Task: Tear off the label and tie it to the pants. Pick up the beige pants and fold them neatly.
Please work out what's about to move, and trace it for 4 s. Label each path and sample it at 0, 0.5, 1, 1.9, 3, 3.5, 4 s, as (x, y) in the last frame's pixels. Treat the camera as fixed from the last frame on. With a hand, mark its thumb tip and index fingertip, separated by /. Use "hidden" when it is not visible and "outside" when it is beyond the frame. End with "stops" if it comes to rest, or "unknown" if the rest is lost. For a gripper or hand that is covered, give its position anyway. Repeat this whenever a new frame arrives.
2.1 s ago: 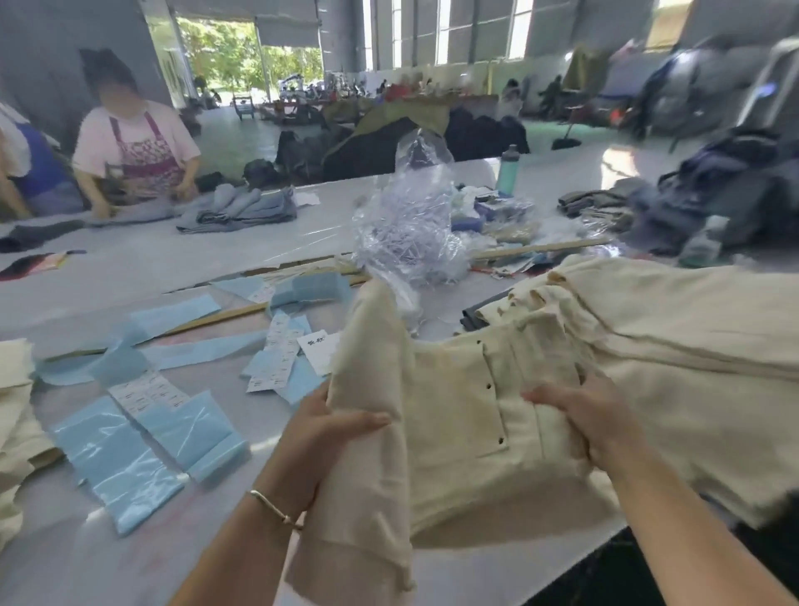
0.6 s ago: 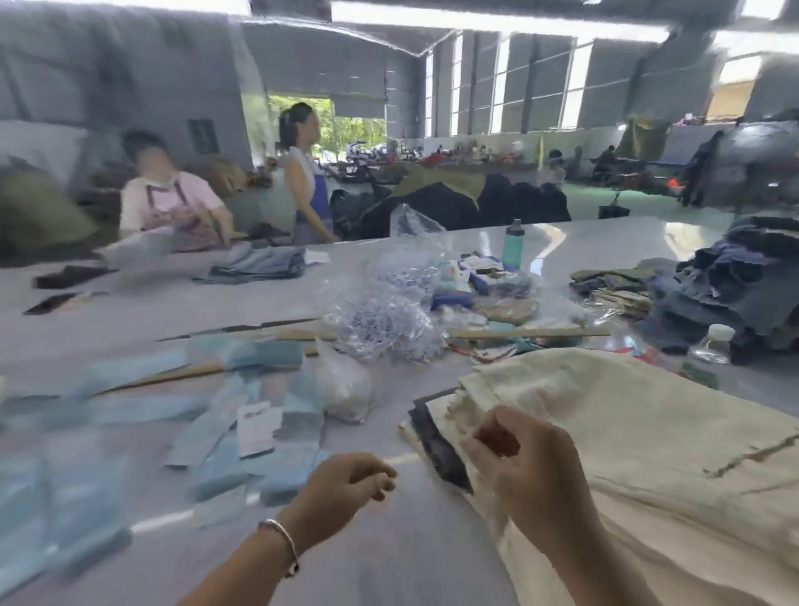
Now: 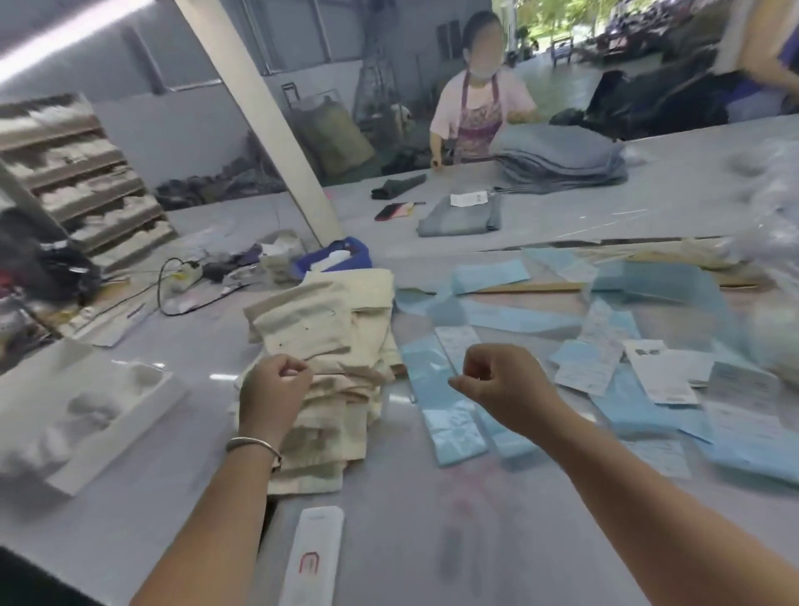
beige pants: (312, 327) (312, 319) (313, 323) (297, 362) (334, 367) outside hidden
left hand: (311, 373)/(312, 375) (363, 323)/(322, 311) (284, 303)/(289, 305) (326, 360)/(333, 356) (210, 299)/(237, 276) unknown
right hand: (450, 374)/(477, 384) (375, 346)/(387, 351) (383, 359)/(396, 363) (335, 327)/(332, 327) (384, 318)/(359, 307) outside/(706, 253) unknown

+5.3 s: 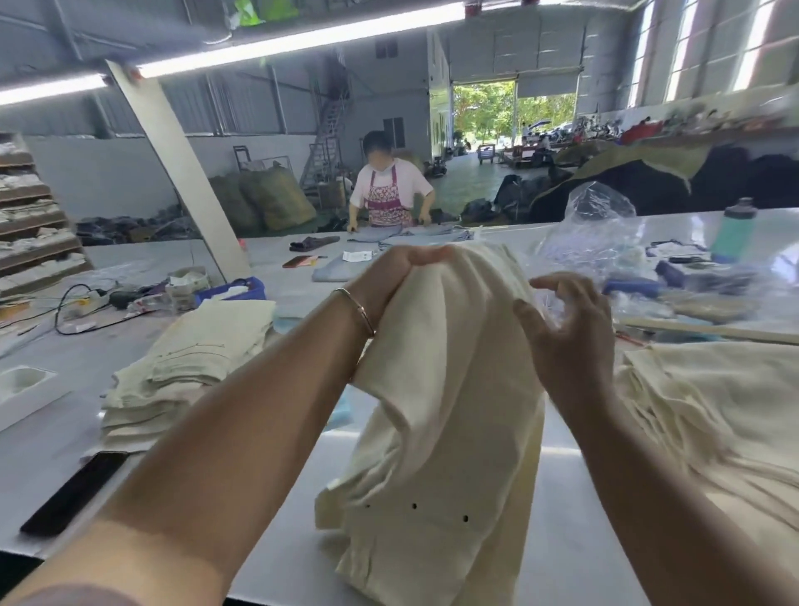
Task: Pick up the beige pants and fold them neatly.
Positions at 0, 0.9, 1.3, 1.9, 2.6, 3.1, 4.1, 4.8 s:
beige pants: (443, 419) (372, 507) (354, 494) (333, 484) (340, 484) (342, 471) (361, 467) (353, 450)
left hand: (453, 255)/(472, 270) (238, 482)/(225, 494) (245, 469)/(247, 454) (339, 488)/(343, 482) (395, 435)/(396, 439) (443, 462)/(446, 451) (432, 495)/(434, 483) (396, 477)/(385, 471)
right hand: (518, 299)/(528, 282) (389, 489)/(397, 462) (383, 473)/(402, 451) (420, 470)/(435, 456) (464, 478)/(460, 482) (452, 461)/(445, 463) (450, 496)/(452, 495) (430, 446)/(440, 447)

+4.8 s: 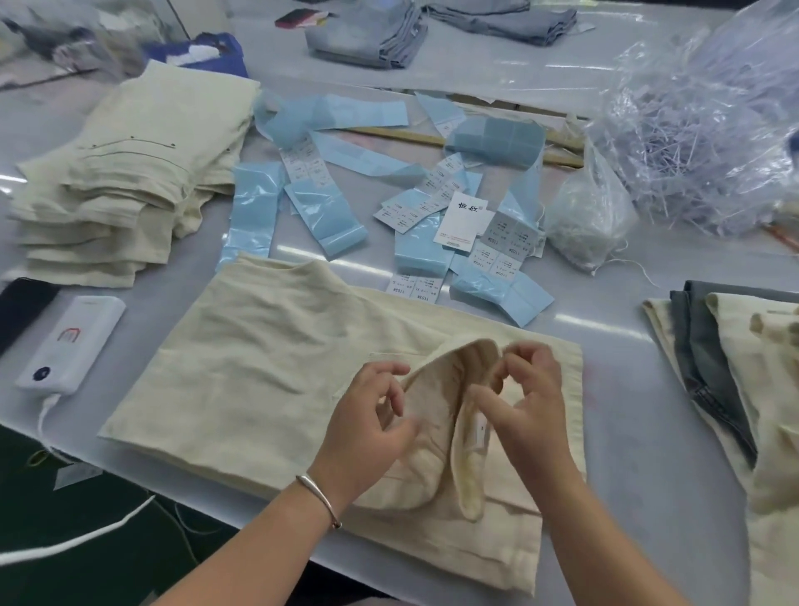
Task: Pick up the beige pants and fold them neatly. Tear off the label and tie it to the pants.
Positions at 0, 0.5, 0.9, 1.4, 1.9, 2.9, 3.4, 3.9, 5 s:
beige pants: (350, 406) (169, 186) stops
blue label backing strip: (253, 212) (253, 212) (248, 204) (237, 175) (240, 196) (251, 167) (254, 188) (249, 166) (237, 190)
small white sticker label: hidden hidden hidden hidden hidden hidden hidden (200, 164) (226, 148)
left hand: (412, 415)/(398, 414) (256, 280)/(239, 283) (250, 219)/(224, 210) (240, 213)/(253, 205) (248, 192)/(257, 203) (217, 150)/(224, 144) (217, 185)/(232, 174) (218, 180)/(226, 162) (213, 168)/(235, 150)
right hand: (473, 390)/(492, 400) (301, 269)/(296, 272) (261, 233)/(255, 229) (224, 162)/(267, 154) (263, 188)/(259, 178) (267, 203)/(251, 190) (241, 118)/(245, 157) (229, 137)/(219, 119) (232, 141)/(246, 143)

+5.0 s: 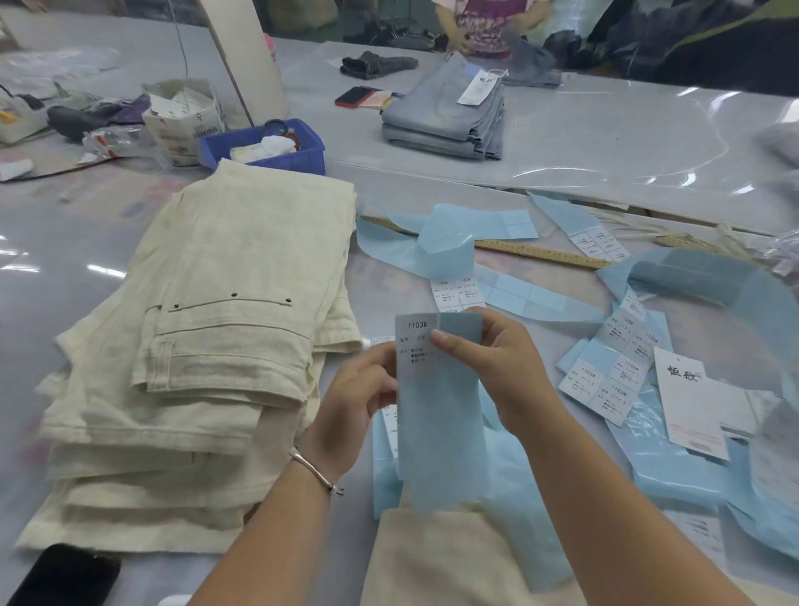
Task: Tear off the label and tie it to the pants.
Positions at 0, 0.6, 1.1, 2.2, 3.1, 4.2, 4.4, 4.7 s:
blue label backing strip: (443, 419) (443, 424) (442, 426) (459, 452) (504, 464) (404, 395) stops
small white sticker label: (416, 344) (415, 359) (417, 363) (417, 389) (636, 485) outside outside (779, 532)
left hand: (396, 378)/(432, 350) (402, 360)/(416, 335) (407, 349)/(426, 336) (413, 353)/(408, 359) (519, 513)/(496, 464) outside outside (767, 541)/(795, 553)
right hand: (429, 336)/(441, 333) (439, 335)/(437, 327) (421, 340)/(428, 333) (421, 357)/(427, 366) (668, 487)/(661, 476) outside outside (679, 423)/(721, 409)

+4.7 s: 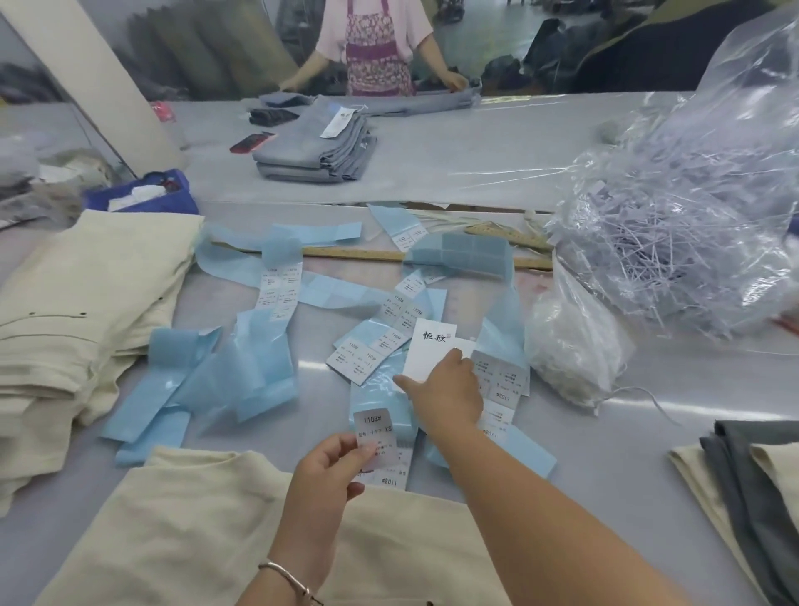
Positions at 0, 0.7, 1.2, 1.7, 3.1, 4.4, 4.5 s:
small white sticker label: (376, 437) (335, 370) (323, 452) (299, 414) (218, 456) (344, 588) (355, 582)
white hang tag: (429, 349) (395, 450) (398, 540) (532, 437) (553, 441) stops
white hang tag: hidden hidden outside (355, 538) outside (356, 585) (365, 578)
left hand: (372, 446)/(377, 450) (408, 458)/(340, 366) (373, 587)/(342, 456) (335, 528)/(297, 427) outside/(251, 469) outside/(320, 536) outside/(294, 462)
right hand: (398, 375)/(449, 360) (395, 494)/(394, 493) outside (539, 492)/(551, 451) outside/(348, 549) outside/(411, 524) outside/(408, 530)

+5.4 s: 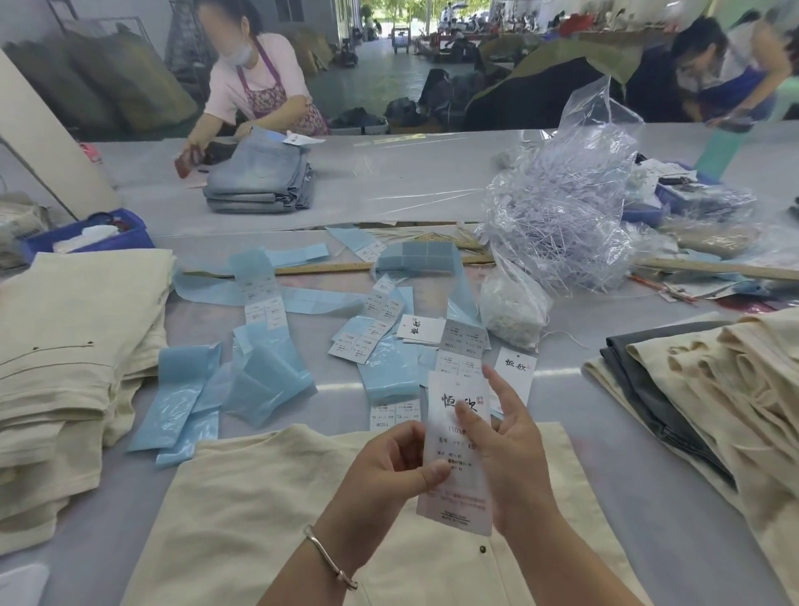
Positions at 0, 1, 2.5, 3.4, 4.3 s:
small white sticker label: (457, 450) (504, 370) (496, 468) (330, 560) (339, 582)
white hang tag: (457, 452) (504, 367) (497, 467) (329, 556) (343, 575)
thin white tag string: (566, 336) (556, 331) hidden (443, 471) (392, 515)
left hand: (450, 471)/(449, 442) (494, 358)/(491, 381) (505, 452)/(510, 454) (341, 542)/(358, 514) (342, 583)/(374, 497)
right hand: (453, 406)/(480, 363) (569, 355)/(569, 339) (500, 430)/(486, 439) (442, 470)/(443, 452) (401, 490)/(408, 509)

